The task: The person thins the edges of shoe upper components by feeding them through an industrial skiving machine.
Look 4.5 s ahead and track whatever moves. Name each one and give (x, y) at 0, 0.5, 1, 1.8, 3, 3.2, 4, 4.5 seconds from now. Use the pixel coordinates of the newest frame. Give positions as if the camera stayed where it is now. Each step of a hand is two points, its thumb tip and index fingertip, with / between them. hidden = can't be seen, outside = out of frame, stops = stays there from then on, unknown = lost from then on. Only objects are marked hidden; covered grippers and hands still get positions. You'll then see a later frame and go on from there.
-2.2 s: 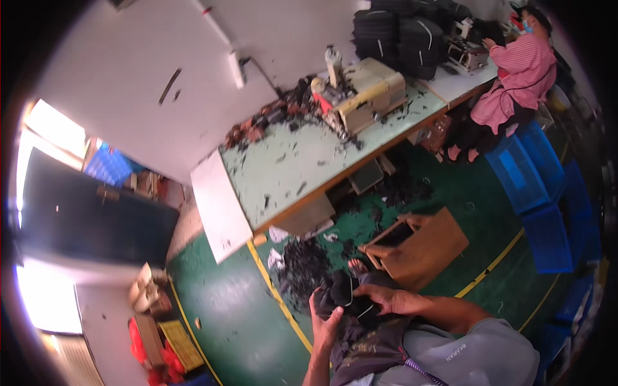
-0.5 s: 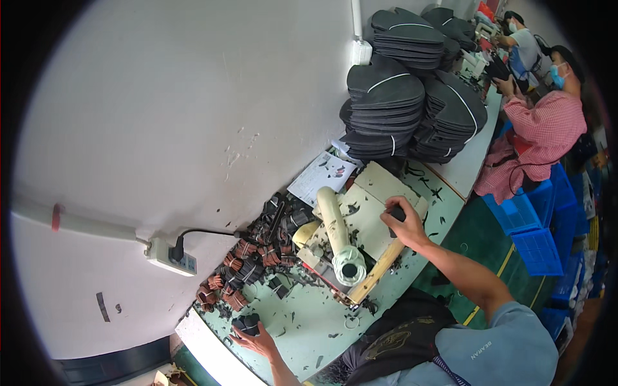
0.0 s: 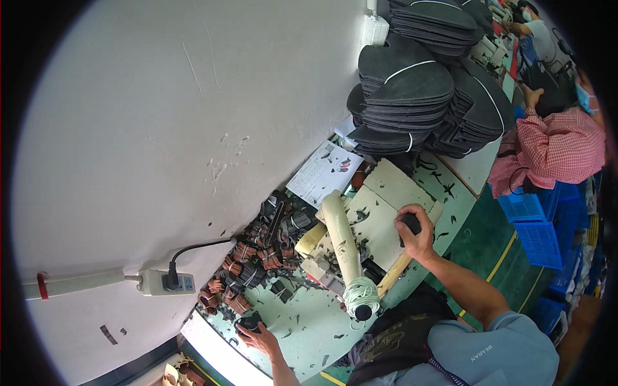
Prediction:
stack of black shoe upper pieces: (409, 226) (405, 223) (402, 219) (372, 322) (355, 331) (356, 330) (314, 339) (309, 353)
white rubber band: hidden hidden hidden hidden hidden hidden (312, 338) (307, 353)
left hand: (259, 324)/(235, 324) (259, 322)/(232, 320) (256, 321)/(230, 318) (263, 316)/(236, 314) (290, 285)/(276, 286) (289, 287)/(278, 286) (322, 348)/(300, 328) (302, 360)/(308, 340)
right hand: (397, 222)/(403, 213) (389, 224)/(398, 212) (385, 223)/(395, 208) (363, 329)/(363, 323) (339, 323)/(343, 323) (342, 323)/(346, 323) (315, 337)/(309, 330) (315, 355)/(310, 348)

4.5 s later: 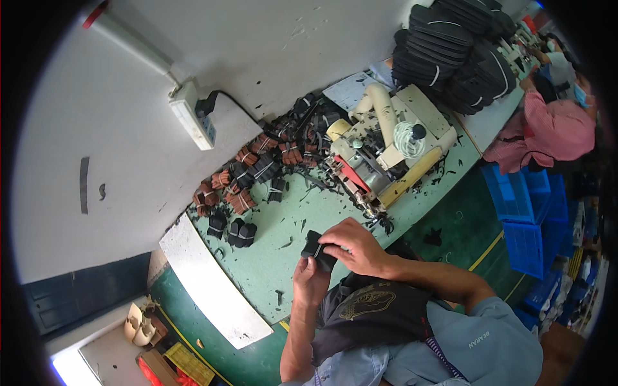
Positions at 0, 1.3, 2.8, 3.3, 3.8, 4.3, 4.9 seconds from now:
stack of black shoe upper pieces: (320, 250) (317, 272) (299, 253) (294, 267) (292, 270) (297, 273) (300, 272)
white rubber band: (318, 250) (316, 275) (337, 227) stops
left hand: (310, 259)/(319, 239) (326, 282)/(320, 265) (311, 258)/(291, 251) (307, 266)/(301, 261) (304, 269)/(301, 262) (309, 271)/(304, 269) (305, 270)/(308, 265)
right hand: (327, 251)/(324, 239) (321, 269)/(327, 273) (296, 260)/(302, 239) (303, 265)/(306, 251) (301, 265)/(305, 257) (306, 267)/(308, 258) (313, 263)/(310, 254)

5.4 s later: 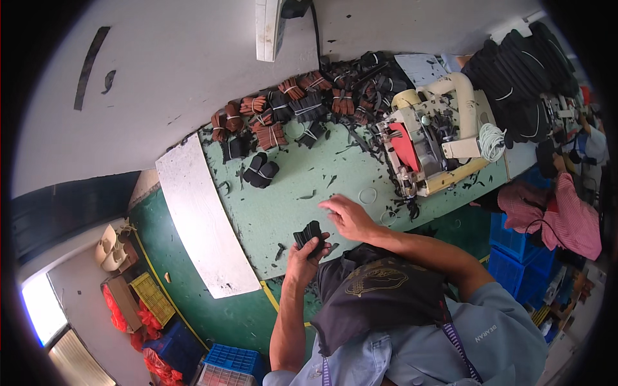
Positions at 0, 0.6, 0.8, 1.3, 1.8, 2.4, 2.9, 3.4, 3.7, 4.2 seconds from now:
stack of black shoe upper pieces: (309, 238) (309, 240) (307, 240) (289, 253) (305, 251) (315, 253) (302, 252) stops
small stack of black pieces: hidden hidden hidden hidden hidden (332, 246) (333, 210) stops
left hand: (313, 238)/(318, 232) (313, 238)/(318, 231) (311, 238)/(316, 232) (299, 250)/(296, 244) (323, 251)/(320, 238) (321, 251)/(324, 247) (308, 247)/(313, 245) (310, 246)/(319, 246) (306, 247)/(316, 245) (302, 244)/(315, 243)
right hand: (336, 213)/(325, 201) (320, 230)/(317, 222) (319, 232)/(316, 224) (303, 230)/(305, 222) (313, 246)/(317, 240) (335, 242)/(331, 233) (341, 207)/(334, 199) (318, 241)/(308, 235) stops

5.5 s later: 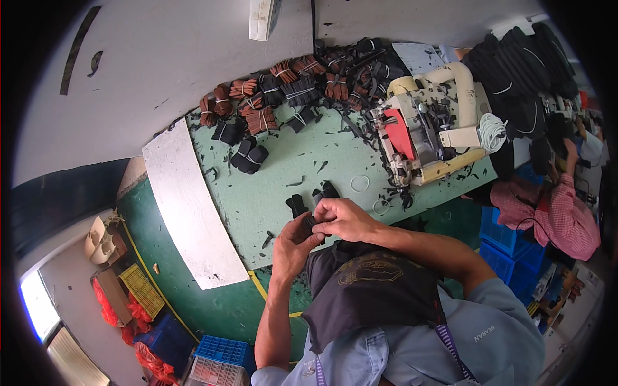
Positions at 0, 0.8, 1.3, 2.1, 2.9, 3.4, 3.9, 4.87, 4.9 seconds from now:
stack of black shoe upper pieces: (305, 229) (307, 226) (357, 232) (412, 217) (420, 181) (404, 171) (405, 170) (448, 197) (448, 197)
left hand: (321, 234)/(310, 214) (305, 227)/(306, 216) (346, 235)/(339, 224) (406, 223)/(404, 212) (415, 179)/(411, 177) (404, 162)/(397, 166) (402, 167)/(398, 167) (441, 202)/(435, 192) (444, 203)/(437, 193)
right hand: (316, 229)/(318, 220) (347, 208)/(341, 196) (365, 232)/(362, 221) (421, 217)/(417, 210) (430, 175)/(429, 174) (438, 159)/(438, 147) (467, 164)/(468, 163) (465, 188)/(468, 179) (466, 189)/(468, 180)

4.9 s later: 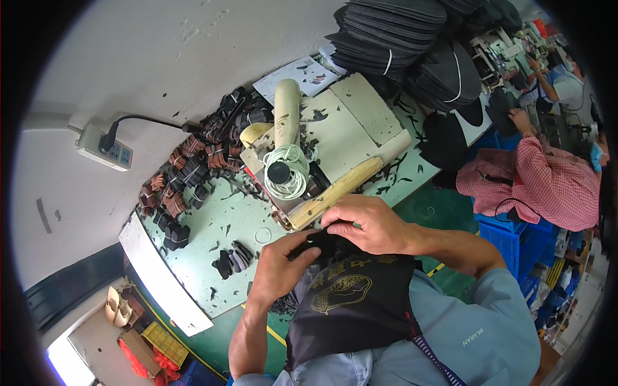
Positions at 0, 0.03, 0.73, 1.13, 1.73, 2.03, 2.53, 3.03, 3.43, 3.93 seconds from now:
stack of black shoe upper pieces: (314, 244) (313, 244) (303, 248) (292, 219) (291, 220) (291, 218) (289, 217) (290, 220) (290, 219) (297, 212)
left hand: (313, 249)/(310, 237) (314, 250)/(312, 238) (307, 245)/(307, 239) (285, 216)/(288, 219) (285, 211)/(287, 217) (285, 211)/(287, 218) (284, 208)/(286, 213) (283, 215)/(286, 214) (285, 213)/(286, 217) (289, 210)/(291, 210)
right hand: (331, 229)/(327, 220) (331, 231)/(327, 222) (337, 209)/(334, 208) (302, 183)/(306, 160) (278, 198)/(282, 169) (284, 195)/(271, 162) (328, 197)/(322, 195) (345, 192)/(334, 192) (335, 197)/(326, 195) (327, 194)/(320, 190)

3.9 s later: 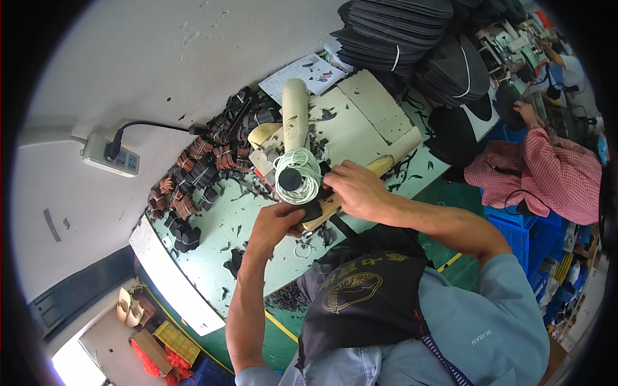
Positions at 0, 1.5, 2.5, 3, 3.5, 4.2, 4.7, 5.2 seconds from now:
stack of black shoe upper pieces: (309, 210) (308, 209) (331, 222) (329, 224) (305, 220) stops
left hand: (301, 209)/(303, 209) (301, 207)/(301, 202) (339, 238)/(332, 226) (336, 240)/(319, 215) (299, 220)/(303, 210) (301, 209)/(304, 211) (302, 210)/(303, 211) (299, 206)/(297, 203)
right hand: (339, 192)/(332, 188) (335, 194)/(327, 189) (352, 221)/(339, 211) (332, 230)/(318, 219) (336, 214)/(331, 208) (339, 193)/(336, 188) stops

